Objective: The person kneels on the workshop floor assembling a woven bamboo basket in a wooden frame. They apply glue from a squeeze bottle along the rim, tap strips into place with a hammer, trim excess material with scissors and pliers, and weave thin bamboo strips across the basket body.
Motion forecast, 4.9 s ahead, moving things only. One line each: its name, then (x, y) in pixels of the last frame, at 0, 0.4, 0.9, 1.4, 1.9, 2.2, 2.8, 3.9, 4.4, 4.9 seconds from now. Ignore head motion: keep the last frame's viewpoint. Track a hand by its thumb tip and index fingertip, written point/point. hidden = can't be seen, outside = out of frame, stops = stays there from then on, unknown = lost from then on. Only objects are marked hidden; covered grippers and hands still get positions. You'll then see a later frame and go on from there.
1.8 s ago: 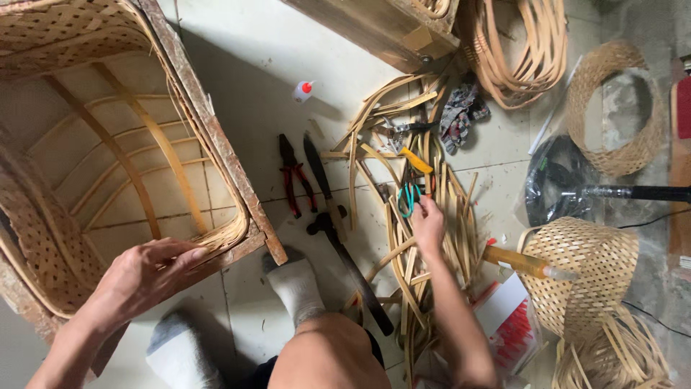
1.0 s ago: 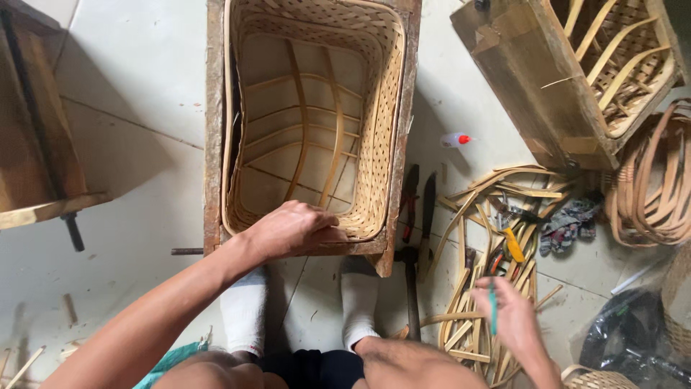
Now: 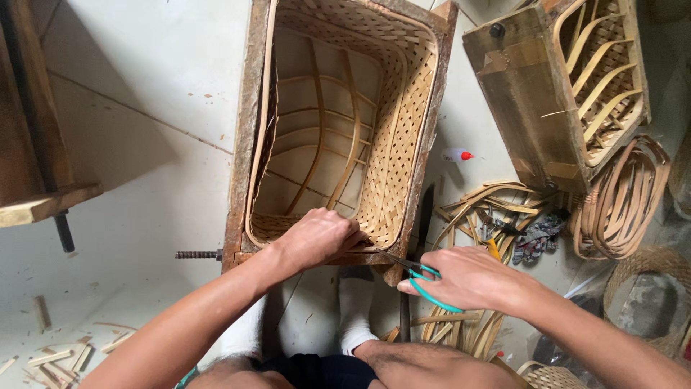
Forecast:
teal-handled scissors: (419, 276) (405, 271) (426, 275) (422, 275) (413, 272) (418, 275) (488, 311) hidden hidden hidden
left hand: (358, 235)/(344, 237) (361, 235)/(345, 237) (353, 237)/(346, 237) (360, 235)/(346, 237) (358, 235)/(347, 234) (358, 233)/(346, 233) (348, 256)/(373, 221) (252, 108)/(226, 90) (242, 88)/(261, 112) (47, 320)/(64, 299)
right hand: (404, 289)/(437, 285) (386, 276)/(438, 276) (416, 288)/(445, 276) (414, 283)/(446, 271) (409, 277)/(449, 270) (408, 276)/(440, 268) (477, 288)/(469, 282) (397, 144)/(432, 123) (402, 113)/(414, 115) unknown

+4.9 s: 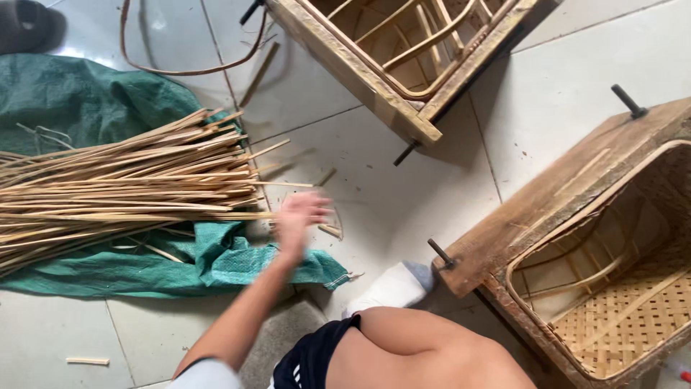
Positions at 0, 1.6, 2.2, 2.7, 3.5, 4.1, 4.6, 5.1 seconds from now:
long bamboo rim strip: hidden (443, 344) outside outside (510, 342) (498, 353) (476, 351) (469, 363)
left hand: (319, 199)/(329, 196) (455, 81)/(466, 38) (612, 202)/(608, 176) (645, 237)/outside (507, 251)/(549, 223) (494, 321)/(530, 310) outside outside

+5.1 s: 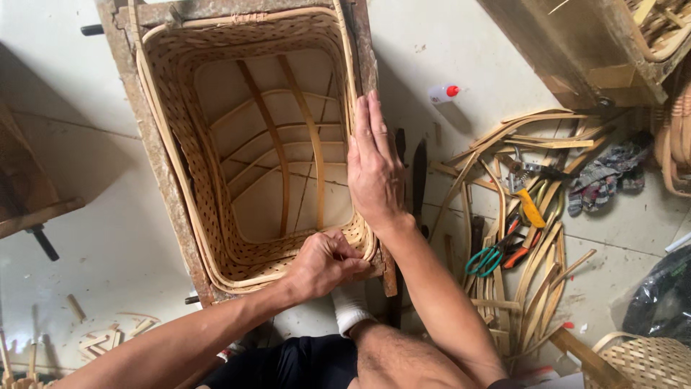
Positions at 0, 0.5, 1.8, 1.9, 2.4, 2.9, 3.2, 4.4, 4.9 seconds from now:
long bamboo rim strip: (283, 278) (298, 274) (303, 271) (304, 270) (305, 270) (320, 257) (317, 257) (301, 260) (306, 259)
left hand: (363, 266)/(358, 262) (296, 75)/(307, 51) (273, 49)/(250, 6) (259, 5)/outside (323, 28)/outside (169, 88)/(144, 19) (190, 89)/(161, 24) (207, 192)/(158, 147) (196, 67)/(111, 35)
right hand: (353, 141)/(362, 99) (357, 138)/(364, 97) (357, 89)/(376, 91) (350, 77)/(374, 64) (338, 42)/(361, 7) (247, 297)/(251, 267) (264, 293)/(254, 258) (266, 30)/(272, 30) (227, 29)/(236, 27)

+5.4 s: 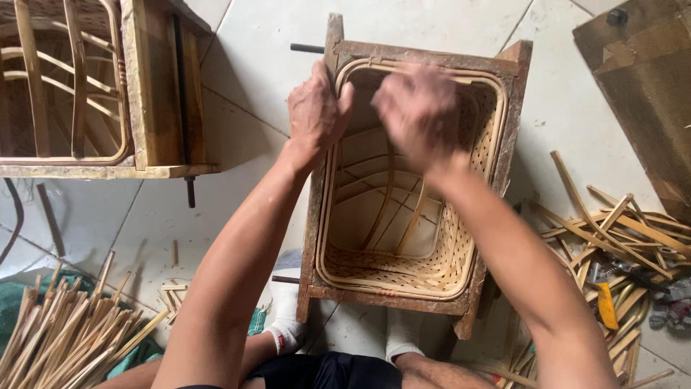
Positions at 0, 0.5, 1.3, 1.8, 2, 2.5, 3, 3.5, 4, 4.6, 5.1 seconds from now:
teal-handled scissors: (555, 350) (555, 350) (555, 350) (555, 350) (555, 350) (555, 350) (555, 350) (555, 350) (555, 350) (555, 350) (524, 364)
wooden frame with woven bamboo basket: (410, 179) (410, 179) (410, 179) (410, 179) (410, 179) (403, 200) (394, 195) (399, 191) stops
long bamboo rim strip: (389, 286) (405, 291) (389, 292) (387, 294) (387, 294) (376, 303) (368, 304) (379, 295) (372, 306) (358, 302) (352, 297)
small glue bottle with red cap: hidden hidden hidden hidden hidden hidden (470, 129) (507, 143) (547, 157) stops
left hand: (348, 85)/(326, 74) (353, 85)/(332, 68) (341, 91)/(321, 82) (338, 93)/(317, 74) (362, 79)/(373, 47) (380, 90)/(398, 82) (366, 85)/(386, 75) (373, 80)/(406, 70) (383, 78)/(401, 77) (382, 93)/(383, 91) (382, 91)/(383, 88)
right hand: (378, 93)/(389, 98) (348, 303)/(339, 268) (457, 84)/(458, 76) (455, 78)/(454, 77) (448, 74)/(448, 77) (465, 99)/(478, 74) (470, 125)/(472, 123) (531, 148)/(528, 143) (559, 223)/(557, 231) (566, 358)/(583, 358) (514, 371)/(523, 361)

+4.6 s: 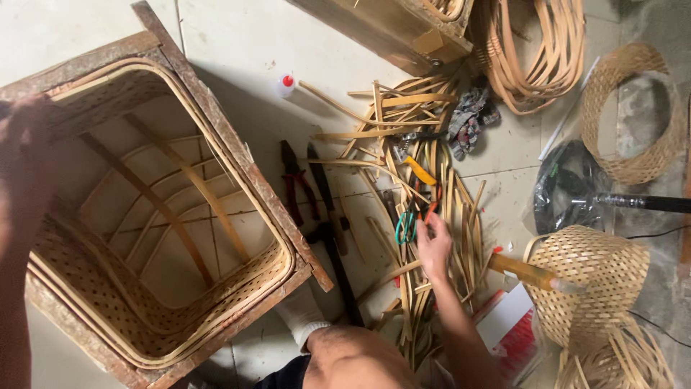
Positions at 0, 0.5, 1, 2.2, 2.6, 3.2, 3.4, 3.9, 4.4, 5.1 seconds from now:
teal-handled scissors: (406, 226) (397, 243) (429, 215) stops
long bamboo rim strip: (225, 320) (220, 319) (219, 320) hidden hidden (242, 292) (248, 293) (243, 299) (241, 301) (230, 301)
pruning shears with yellow and black handles: (413, 156) (413, 156) (413, 156) (413, 156) (413, 156) (466, 169) (469, 163) (265, 145) (158, 162) (96, 158)
left hand: (58, 120)/(60, 118) (59, 118)/(62, 114) (44, 119)/(47, 113) unknown
right hand: (417, 216)/(426, 207) (402, 252)/(405, 239) (385, 232)/(389, 222) (436, 190)/(440, 183) (393, 166)/(406, 129) (458, 167)/(469, 171) (467, 175)/(456, 166) (313, 182)/(288, 147) (232, 194)/(214, 160) (165, 187)/(179, 182)

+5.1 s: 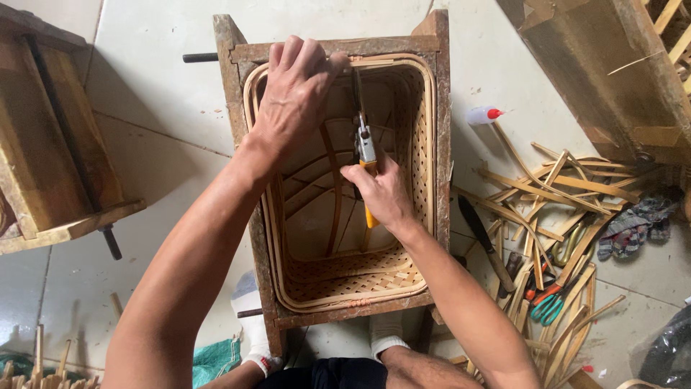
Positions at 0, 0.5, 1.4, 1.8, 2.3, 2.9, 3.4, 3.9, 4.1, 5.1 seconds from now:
pruning shears with yellow and black handles: (365, 146) (367, 134) (350, 132) (550, 217) (544, 223) stops
left hand: (329, 77)/(339, 58) (326, 76)/(343, 59) (312, 72)/(329, 62) (297, 72)/(344, 52) (341, 83)/(338, 78) (334, 104)/(331, 78) (339, 108)/(341, 98) (341, 108)/(335, 99) (342, 107)/(345, 91) (336, 90)/(335, 91)
right hand: (348, 170)/(357, 170) (350, 159)/(358, 156) (335, 152)/(344, 163) (522, 215)/(550, 200) (514, 193)/(538, 176) (342, 82)/(343, 95) (349, 91)/(357, 88) (354, 88)/(355, 83) (359, 88)/(357, 81) (432, 280)/(436, 283)

